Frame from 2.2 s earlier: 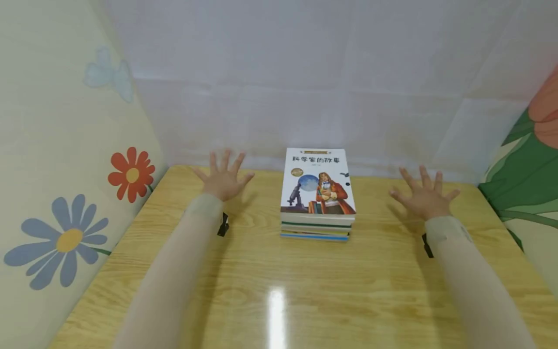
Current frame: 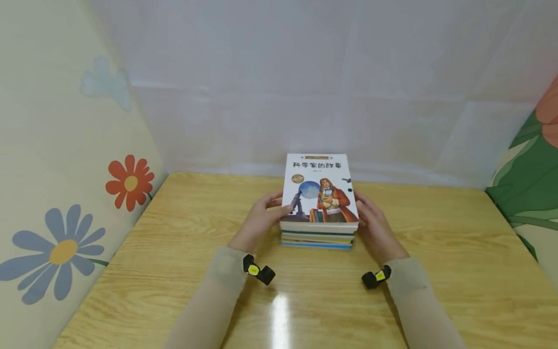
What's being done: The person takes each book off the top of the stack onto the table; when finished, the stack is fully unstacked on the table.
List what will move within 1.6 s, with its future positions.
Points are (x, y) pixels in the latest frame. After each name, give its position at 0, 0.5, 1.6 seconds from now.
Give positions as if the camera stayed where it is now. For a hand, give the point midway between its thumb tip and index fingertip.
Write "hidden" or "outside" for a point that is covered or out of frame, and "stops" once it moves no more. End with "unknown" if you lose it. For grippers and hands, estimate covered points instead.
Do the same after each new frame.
white book with scientist and telescope cover: (319, 186) (317, 187) (274, 174)
left hand: (271, 198) (267, 199) (232, 186)

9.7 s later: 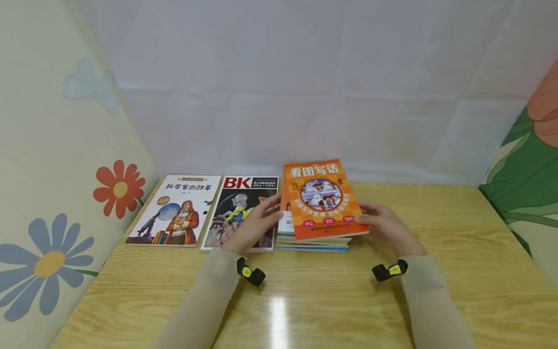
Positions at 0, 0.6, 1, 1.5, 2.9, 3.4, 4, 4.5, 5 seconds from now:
bright orange workbook with round picture: (322, 197) (339, 194) (372, 186) (385, 194) (376, 215) stops
peach book with classroom picture and white band: (285, 208) (285, 208) (285, 208) (285, 208) (285, 208) (285, 208) (315, 197) (319, 200) (325, 204)
right hand: (335, 209) (355, 204) (388, 199) (399, 208) unknown

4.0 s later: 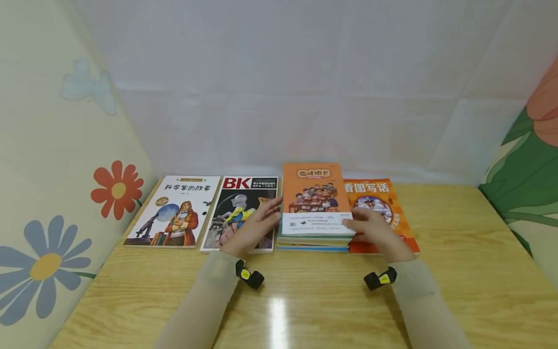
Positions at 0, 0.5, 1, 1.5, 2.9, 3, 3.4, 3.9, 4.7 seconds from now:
peach book with classroom picture and white band: (316, 197) (320, 199) (327, 203) (336, 201) (436, 215) (443, 216) (437, 216) stops
right hand: (327, 213) (332, 210) (338, 210) (349, 207) unknown

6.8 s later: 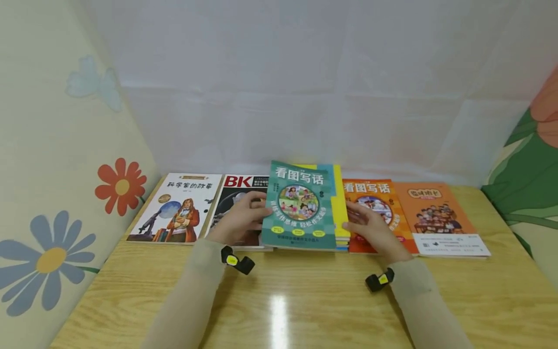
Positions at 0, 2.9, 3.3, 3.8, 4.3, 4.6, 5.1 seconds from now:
teal workbook with round picture: (300, 203) (133, 300) stops
yellow book with blue title strip: (337, 201) (337, 201) (337, 201) (337, 201) (311, 209) (309, 208) (304, 213)

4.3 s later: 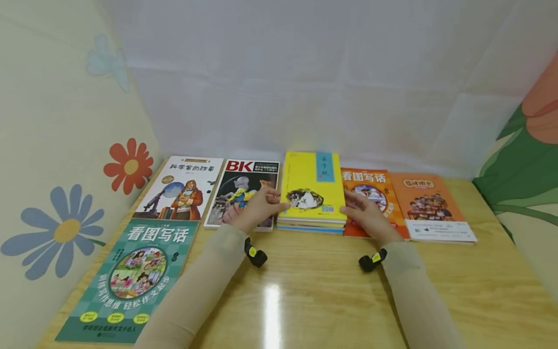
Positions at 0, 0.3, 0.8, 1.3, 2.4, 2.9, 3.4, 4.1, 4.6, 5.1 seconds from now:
yellow book with blue title strip: (312, 184) (310, 185) (305, 190) (304, 191) (252, 247) (237, 267) (222, 287) stops
left hand: (267, 198) (264, 198) (263, 204) (262, 199) (203, 255) unknown

